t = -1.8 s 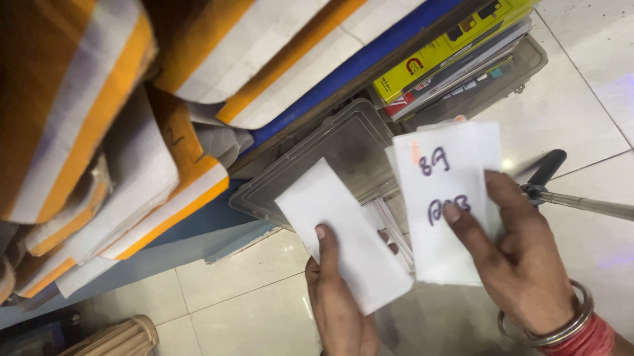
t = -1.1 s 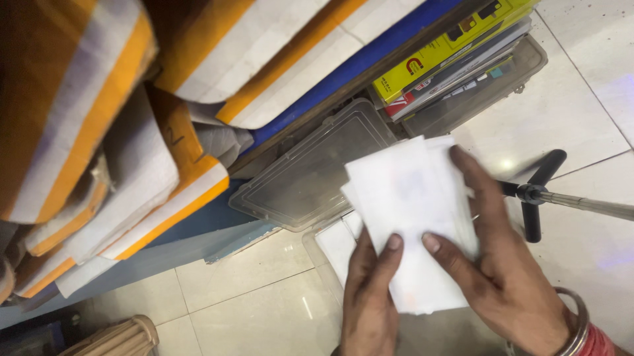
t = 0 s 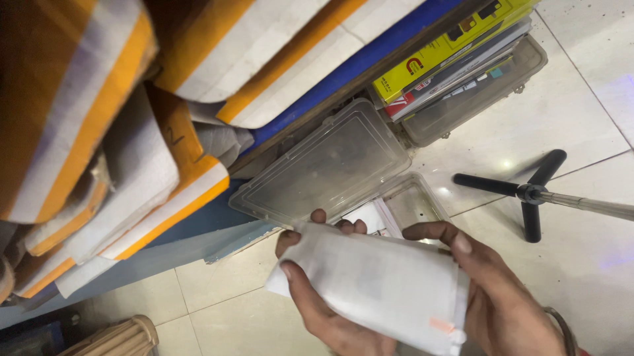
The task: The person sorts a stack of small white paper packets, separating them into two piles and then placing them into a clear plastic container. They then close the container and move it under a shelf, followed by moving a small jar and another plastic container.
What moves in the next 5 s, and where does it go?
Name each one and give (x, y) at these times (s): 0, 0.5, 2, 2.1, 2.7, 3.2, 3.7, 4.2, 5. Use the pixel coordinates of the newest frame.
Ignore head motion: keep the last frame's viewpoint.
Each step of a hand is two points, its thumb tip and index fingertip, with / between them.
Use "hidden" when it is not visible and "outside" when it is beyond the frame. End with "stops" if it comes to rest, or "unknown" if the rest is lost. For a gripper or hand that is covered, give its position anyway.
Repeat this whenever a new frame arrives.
stack of white paper packets: (374, 284) (391, 263) (384, 259) (355, 267) (353, 276) (350, 281) (354, 274) (356, 243) (400, 248)
left hand: (293, 265)/(297, 228) (340, 259)/(315, 213) (400, 299)/(415, 237) (364, 258)/(376, 212) (274, 261)/(275, 209) (254, 264)/(287, 223) (280, 253)/(285, 207) (363, 247)/(384, 210) (425, 283)/(412, 218)
right hand: (452, 235)/(409, 234) (440, 244)/(437, 237) (416, 325)/(372, 271) (414, 310)/(396, 225) (404, 284)/(400, 253) (413, 317)/(380, 241) (400, 293)/(388, 249) (409, 274)/(414, 227) (390, 301)/(396, 214)

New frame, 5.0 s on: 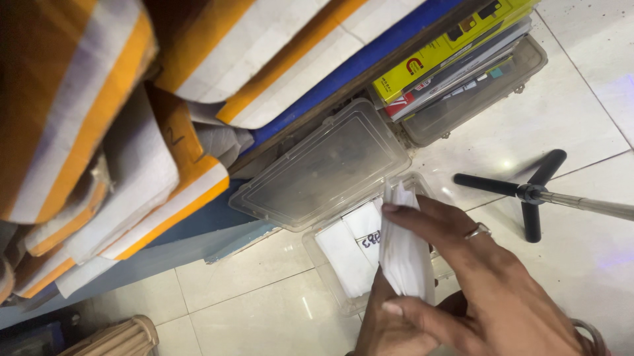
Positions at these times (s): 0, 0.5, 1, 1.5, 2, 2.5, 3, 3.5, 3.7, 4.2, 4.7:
stack of white paper packets: (404, 247) (425, 229) (399, 230) (412, 240) (422, 211) (421, 212) (421, 212) (421, 212) (421, 212) (421, 212) hidden
white packet bundle marked 8A A83: (369, 235) (369, 235) (369, 235) (369, 235) (369, 235) (369, 235) (369, 235) (379, 247) (378, 248) (377, 247) (411, 207)
left hand: (428, 283)/(415, 217) (442, 265)/(418, 230) (409, 247)/(402, 220) (411, 242)/(402, 235) (429, 222)/(398, 222) (383, 234)/(361, 213) (370, 257)/(361, 235) (374, 252)/(349, 225) (373, 259)/(350, 231) (368, 260)/(342, 227) (370, 271)/(339, 240)
right hand: (392, 301)/(398, 213) (414, 282)/(420, 198) (430, 247)/(432, 234) (453, 301)/(453, 240) (430, 316)/(415, 280) (440, 301)/(426, 257) (437, 298)/(412, 269) (388, 240)/(397, 223) (385, 248)/(400, 232) (387, 249)/(397, 240) (425, 242)/(425, 224)

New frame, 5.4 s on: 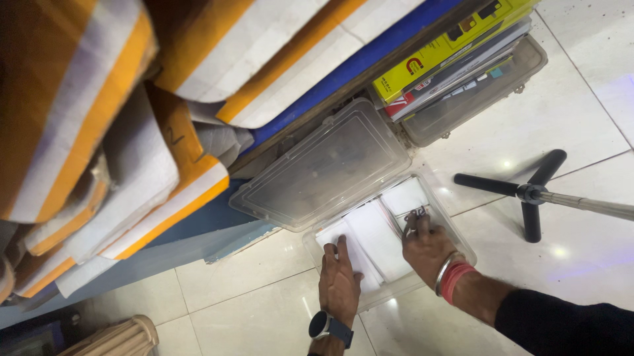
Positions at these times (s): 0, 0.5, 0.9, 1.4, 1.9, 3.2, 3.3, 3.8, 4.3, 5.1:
plain white paper packet: (355, 252) (345, 245) (348, 245) (379, 247) (400, 226) (422, 218) (422, 218) (422, 218) hidden hidden
plain white paper packet: hidden hidden hidden hidden (351, 251) (351, 251) (352, 252) (359, 248) (396, 230) (417, 213)
left hand: (367, 275)/(337, 236) (361, 255)/(324, 244) (351, 266)/(326, 243) (365, 260)/(374, 252) (354, 266)/(344, 248) (349, 268)/(329, 249) (348, 268)/(330, 250) (355, 270)/(343, 253) (363, 283)/(368, 245) (364, 264)/(363, 239)
right hand: (422, 247)/(410, 222) (393, 271)/(381, 251) (368, 283)/(373, 265) (393, 256)/(389, 243) (410, 233)/(415, 217) (387, 264)/(374, 246) (382, 273)/(370, 250) (372, 271)/(384, 259) (414, 237)/(419, 228) (410, 259)/(384, 247)

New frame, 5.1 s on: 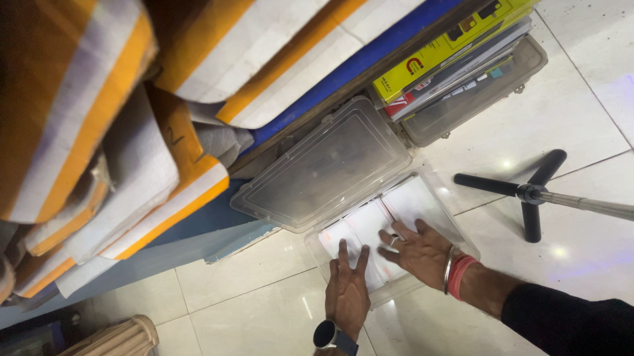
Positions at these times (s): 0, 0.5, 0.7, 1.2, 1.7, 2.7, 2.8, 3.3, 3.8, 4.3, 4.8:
white paper packet with orange tab: hidden (356, 247) (358, 252) (378, 243) (410, 213) (422, 218) (422, 218) (422, 218) hidden hidden hidden
white paper packet with orange tab: hidden hidden hidden hidden (354, 248) (356, 249) (358, 249) (364, 250) (399, 227) (414, 209) (421, 214)
left hand: (363, 264)/(363, 239) (361, 276)/(341, 245) (359, 280)/(341, 258) (366, 282)/(353, 255) (365, 288)/(368, 250) (364, 278)/(343, 252) (369, 279)/(349, 254) (369, 284)/(350, 259) (366, 296)/(350, 253) (378, 282)/(345, 253) (371, 264)/(337, 245)
right hand: (409, 259)/(384, 247) (391, 269)/(386, 252) (384, 274)/(386, 253) (395, 253)/(401, 243) (411, 252)/(390, 240) (380, 283)/(380, 254) (380, 281)/(381, 259) (379, 277)/(386, 259) (422, 220)/(411, 200) (419, 243)/(402, 221) (390, 273)/(386, 243)

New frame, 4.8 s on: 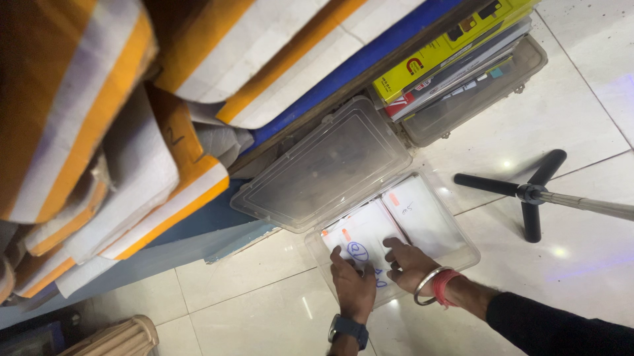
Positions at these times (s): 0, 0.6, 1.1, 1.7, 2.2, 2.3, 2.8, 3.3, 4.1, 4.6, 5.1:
clear plastic container with hinged lid: (371, 213) (371, 213) (371, 213) (371, 213) (371, 213) (369, 212) (376, 227) (381, 238) (372, 223) stops
white packet with blue circled writing: (365, 257) (379, 252) (409, 217) (411, 215) (412, 216) (412, 216) (412, 216) (412, 216) hidden hidden hidden
left hand: (371, 264)/(337, 245) (366, 258)/(353, 245) (370, 281)/(359, 241) (372, 282)/(359, 244) (306, 215)/(279, 179) (306, 211)/(278, 166) (313, 225)/(303, 208) (399, 305)/(395, 290) (348, 299)/(358, 275) (378, 289)/(359, 267) (333, 254)/(319, 247)
right hand: (390, 273)/(386, 242) (397, 246)/(392, 226) (411, 252)/(392, 238) (418, 243)/(398, 218) (413, 261)/(410, 255) (411, 264)/(406, 257) (390, 274)/(392, 263) (429, 274)/(412, 261) (441, 248)/(415, 231) (431, 266)/(422, 233) (425, 224)/(427, 204)

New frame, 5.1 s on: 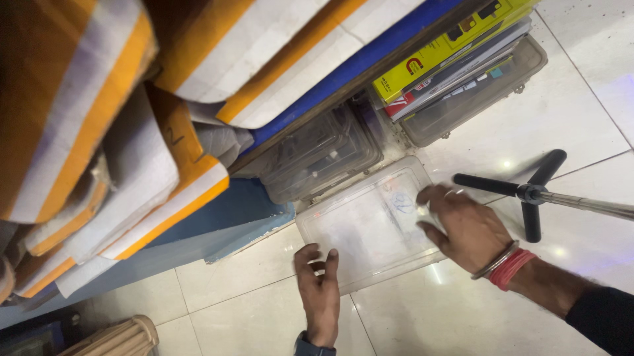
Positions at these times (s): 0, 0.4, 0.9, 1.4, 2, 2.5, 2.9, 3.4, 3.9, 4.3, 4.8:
clear plastic container with hinged lid: (372, 225) (377, 226) (378, 225) (389, 232) (394, 242) (392, 242) (392, 243) (393, 246) (392, 246) (391, 246) (387, 246)
left hand: (333, 255)/(319, 249) (320, 260)/(318, 253) (318, 224)/(309, 214) (293, 188)/(302, 186) (290, 186)/(294, 186) (299, 176)/(310, 190) (280, 206)/(306, 183) (314, 189)/(322, 183) (315, 185)/(324, 176) (287, 201)/(315, 182) (291, 202)/(313, 171)
right hand: (426, 227)/(429, 206) (427, 221)/(447, 202) (430, 226)/(459, 220) (452, 240)/(468, 223) (458, 251)/(476, 239) (459, 258)/(479, 252) (462, 259)/(478, 253) (457, 264)/(476, 260) (442, 275)/(469, 256) (433, 265)/(462, 232) (423, 258)/(449, 222)

